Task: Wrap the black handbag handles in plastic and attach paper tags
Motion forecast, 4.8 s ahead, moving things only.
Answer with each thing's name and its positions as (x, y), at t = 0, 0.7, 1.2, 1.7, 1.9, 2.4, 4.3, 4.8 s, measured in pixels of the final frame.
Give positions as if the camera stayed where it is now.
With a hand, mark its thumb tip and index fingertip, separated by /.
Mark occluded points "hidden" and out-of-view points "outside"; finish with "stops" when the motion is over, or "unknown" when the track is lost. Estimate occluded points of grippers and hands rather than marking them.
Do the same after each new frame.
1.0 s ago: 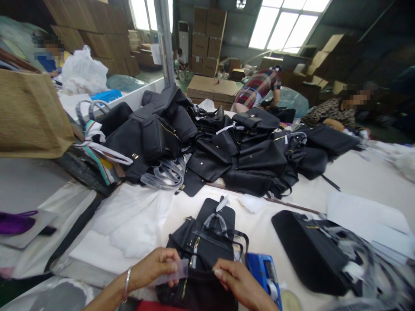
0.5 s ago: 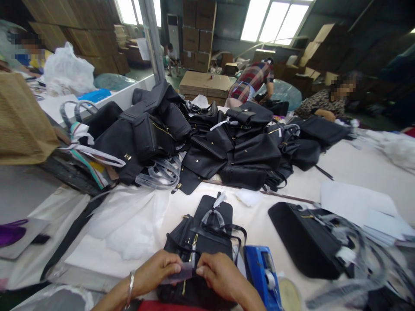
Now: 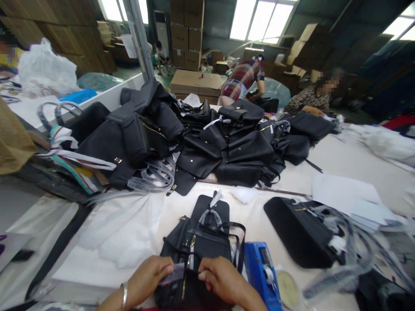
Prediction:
black backpack with gold zipper: (200, 254) (219, 246) (233, 245) (227, 234) (224, 230) (208, 234) (166, 233) (166, 233)
narrow clear plastic sleeve: (174, 274) (180, 276) (185, 271) (179, 263) (184, 257) (168, 218) (175, 218) (175, 218)
left hand: (177, 265)/(170, 281) (185, 279)/(177, 289) (193, 267)/(187, 282) (187, 258)/(182, 272) (187, 250)/(180, 261) (194, 214)/(194, 217) (84, 226)/(92, 218) (113, 195)/(111, 193)
right hand: (205, 275)/(204, 283) (208, 270)/(204, 273) (205, 273)/(203, 267) (205, 262)/(198, 258) (198, 251)/(195, 250) (193, 255)/(190, 251) unknown

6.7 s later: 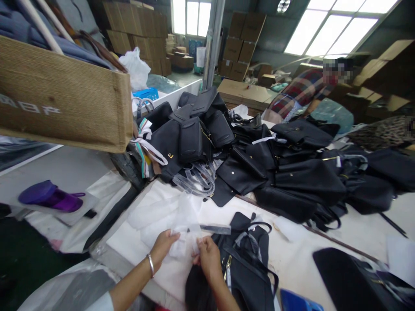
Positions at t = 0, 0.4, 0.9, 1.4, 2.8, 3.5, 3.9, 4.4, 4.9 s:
black backpack with gold zipper: (232, 268) (232, 268) (232, 268) (232, 268) (248, 276) (272, 298) (282, 302) (281, 290) (277, 277)
long clear plastic sleeve: (185, 244) (188, 234) (191, 268) outside (198, 268) (215, 288) (221, 304) (223, 302) (227, 300)
left hand: (182, 234)/(182, 238) (182, 221)/(181, 201) (187, 214)/(193, 202) (182, 251)/(193, 254) (199, 271)/(193, 281) (214, 291)/(208, 294) outside (225, 304)/outside (231, 296)/outside
right hand: (199, 238)/(198, 247) (191, 252)/(192, 260) unknown

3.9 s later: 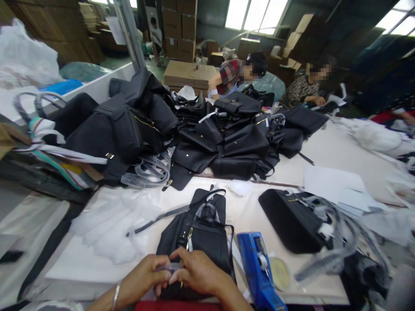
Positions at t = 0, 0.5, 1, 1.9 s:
black backpack with gold zipper: (198, 244) (199, 241) (197, 238) (197, 232)
long clear plastic sleeve: (170, 269) (173, 267) (176, 263) (182, 240)
left hand: (172, 275)/(170, 281) (175, 267)/(169, 280) (179, 259)/(175, 275) (184, 236)/(178, 253)
right hand: (175, 280)/(172, 258) (185, 267)/(183, 269) (187, 260)/(186, 267) (192, 239)/(190, 241)

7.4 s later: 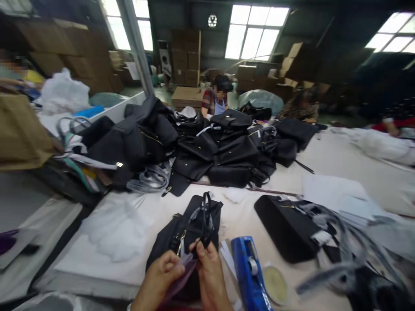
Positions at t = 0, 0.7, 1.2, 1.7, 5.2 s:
black backpack with gold zipper: (188, 244) (191, 242) (193, 240) (186, 242) (190, 253)
long clear plastic sleeve: (182, 273) (178, 273) (163, 278) (148, 282) (158, 302)
right hand: (199, 243)/(196, 242) (191, 250)/(188, 245) (179, 246)/(173, 248) (180, 239)/(176, 240) (166, 287)/(155, 295)

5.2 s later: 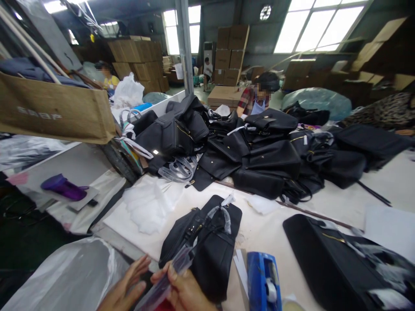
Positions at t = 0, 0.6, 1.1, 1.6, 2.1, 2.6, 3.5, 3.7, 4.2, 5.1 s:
black backpack with gold zipper: (202, 246) (197, 236) (199, 230) (205, 233) (207, 232) (214, 228) (209, 228) (209, 227) (212, 223) (213, 220)
long clear plastic sleeve: (167, 278) (162, 258) (174, 242) (178, 246) (180, 243) (189, 239) (188, 229) (193, 225) (200, 218) (196, 215)
left hand: (146, 279)/(150, 260) (160, 258)/(159, 273) (176, 242)/(176, 243) (177, 238)/(177, 247) (181, 239)/(180, 241) (185, 235)/(184, 237) (186, 222)/(184, 228) (192, 220)/(190, 225) (199, 213)/(199, 217) (196, 210)/(194, 214)
right hand: (176, 268)/(166, 271) (194, 237)/(188, 237) (191, 229)/(188, 232) (192, 232)/(189, 236) (201, 228)/(199, 229) (202, 226)/(199, 228) (203, 218)/(201, 219) (198, 219)/(198, 222) (208, 213)/(207, 215) (219, 213)/(215, 214)

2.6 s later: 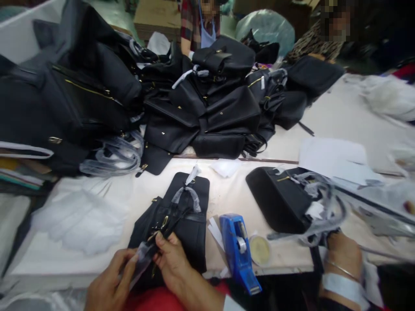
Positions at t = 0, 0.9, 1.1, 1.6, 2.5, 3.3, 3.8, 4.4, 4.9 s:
black backpack with gold zipper: (175, 226) (170, 227) (169, 226) (174, 217) (174, 213) (176, 212) (176, 211) (173, 208) (167, 216)
long clear plastic sleeve: (141, 262) (138, 246) (146, 236) (155, 220) (149, 218) (162, 217) (164, 213) (147, 223) (147, 228)
left hand: (133, 263)/(135, 261) (133, 241)/(134, 246) (142, 231)/(143, 236) (152, 214)/(153, 219) (148, 211)/(147, 218) (160, 211)/(160, 218) (162, 208)/(162, 213) (175, 200)/(177, 204) (179, 199)/(177, 205)
right hand: (157, 237)/(156, 235) (158, 220)/(158, 221) (153, 225)/(154, 226) (166, 207)/(165, 209) (179, 201)/(175, 205) (171, 211)/(172, 214) (178, 205)/(177, 207) (185, 202)/(184, 204) (183, 204)/(181, 203)

